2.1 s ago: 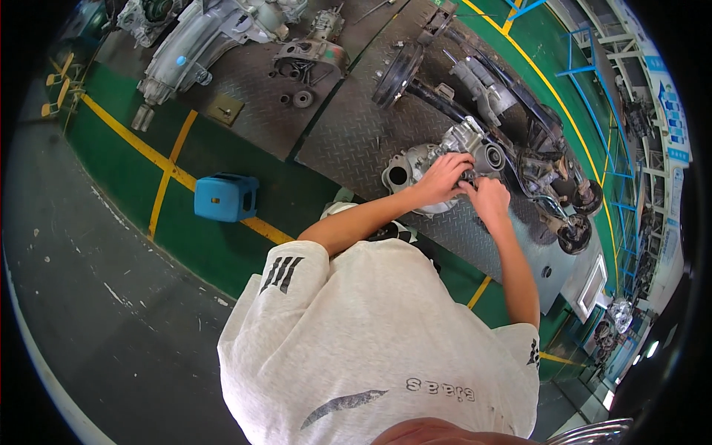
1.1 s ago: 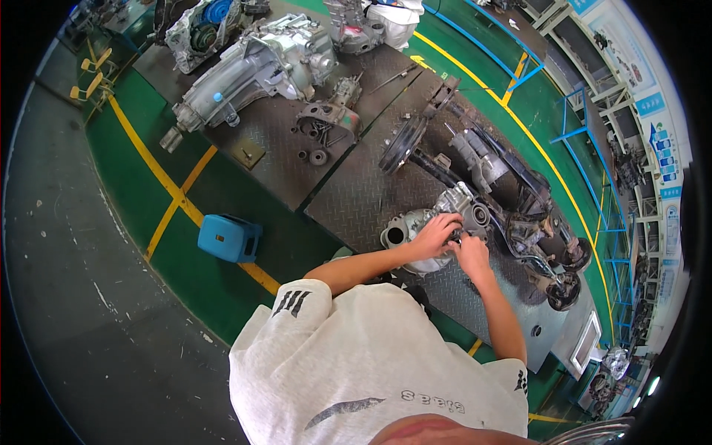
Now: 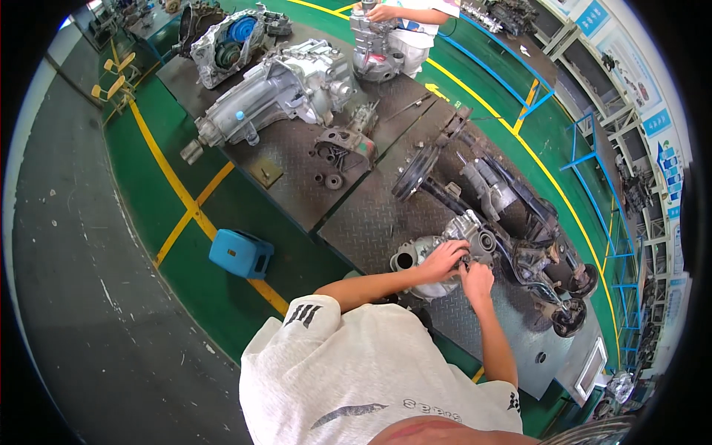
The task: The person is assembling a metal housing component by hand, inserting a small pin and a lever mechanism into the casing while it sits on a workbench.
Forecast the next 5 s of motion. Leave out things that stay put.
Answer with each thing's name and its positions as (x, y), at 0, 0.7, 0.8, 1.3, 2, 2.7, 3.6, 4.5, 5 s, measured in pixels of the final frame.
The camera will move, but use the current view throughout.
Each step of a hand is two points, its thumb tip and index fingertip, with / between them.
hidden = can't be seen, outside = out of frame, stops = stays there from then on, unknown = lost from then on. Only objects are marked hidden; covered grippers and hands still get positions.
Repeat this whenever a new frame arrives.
left hand: (461, 271)/(468, 254) (459, 270)/(466, 252) (458, 270)/(467, 253) (451, 275)/(457, 250) (445, 273)/(445, 263) (457, 274)/(451, 270) stops

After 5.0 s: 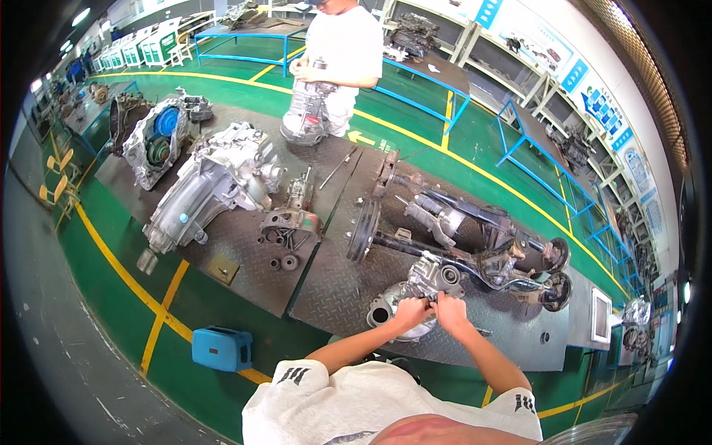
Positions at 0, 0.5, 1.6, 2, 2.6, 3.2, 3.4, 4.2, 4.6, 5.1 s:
small dark cylindrical pin piece: (432, 303) hidden hidden hidden hidden (425, 310) (423, 311) (429, 305) (426, 298) (423, 290)
left hand: (433, 306)/(423, 309) (433, 307)/(424, 309) (439, 309)/(429, 308) (439, 307)/(431, 305) (437, 315)/(431, 312) (430, 310)/(426, 307) (429, 309)/(425, 307) (434, 303)/(429, 301) (429, 297)/(415, 290) (429, 292)/(420, 285)
right hand: (430, 305)/(441, 300) (431, 302)/(443, 305) (438, 300)/(450, 298) (438, 299)/(450, 300) (437, 305)/(452, 306) (468, 318)/(476, 322) (470, 310)/(475, 308) (430, 287)/(424, 281) stops

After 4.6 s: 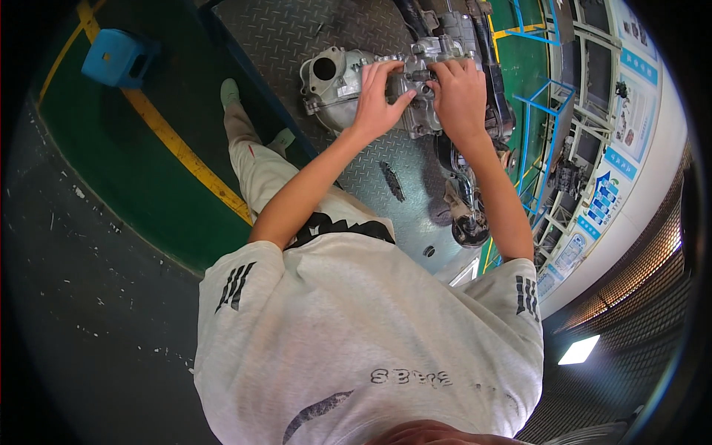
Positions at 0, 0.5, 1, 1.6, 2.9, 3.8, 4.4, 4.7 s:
small dark cylindrical pin piece: (408, 92) (416, 78) (416, 80) (413, 80) (416, 81) (402, 62) stops
left hand: (413, 94)/(405, 69) (418, 88)/(417, 69) (419, 91)/(421, 72) (416, 90)/(417, 73) (414, 90)/(411, 75) (398, 76)/(397, 60) stops
right hand: (429, 80)/(432, 68) (423, 82)/(432, 72) (428, 85)/(432, 67) (430, 86)/(434, 67) (421, 90)/(431, 74) (403, 79)/(411, 57) (409, 76)/(414, 59) (409, 75)/(413, 58)

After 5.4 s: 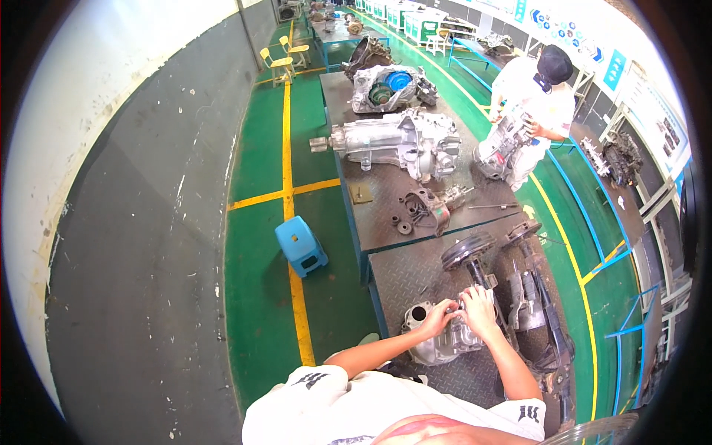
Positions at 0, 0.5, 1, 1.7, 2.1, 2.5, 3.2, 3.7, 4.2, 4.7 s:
right hand: (459, 311)/(464, 299) (460, 314)/(465, 305) (462, 314)/(463, 300) (463, 314)/(466, 302) (464, 312)/(465, 302) (462, 313)/(465, 302) (463, 310)/(463, 300) (459, 306)/(466, 298) (463, 315)/(471, 309) (462, 320)/(471, 315)

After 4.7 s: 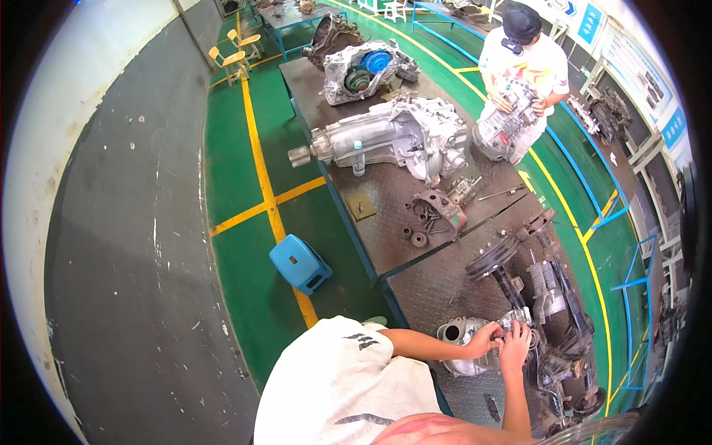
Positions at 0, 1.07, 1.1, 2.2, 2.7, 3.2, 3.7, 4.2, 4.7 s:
left hand: (502, 343)/(500, 334) (500, 335)/(499, 320) (500, 335)/(499, 321) (491, 331)/(493, 326) (492, 330)/(498, 334) (493, 336)/(498, 334) stops
right hand: (500, 340)/(509, 334) (502, 334)/(506, 325) (502, 334)/(506, 325) (467, 373)/(468, 372) (455, 359)/(456, 357) (441, 378)/(441, 377) (444, 378)/(444, 376) (443, 374)/(443, 373) (435, 374)/(435, 374)

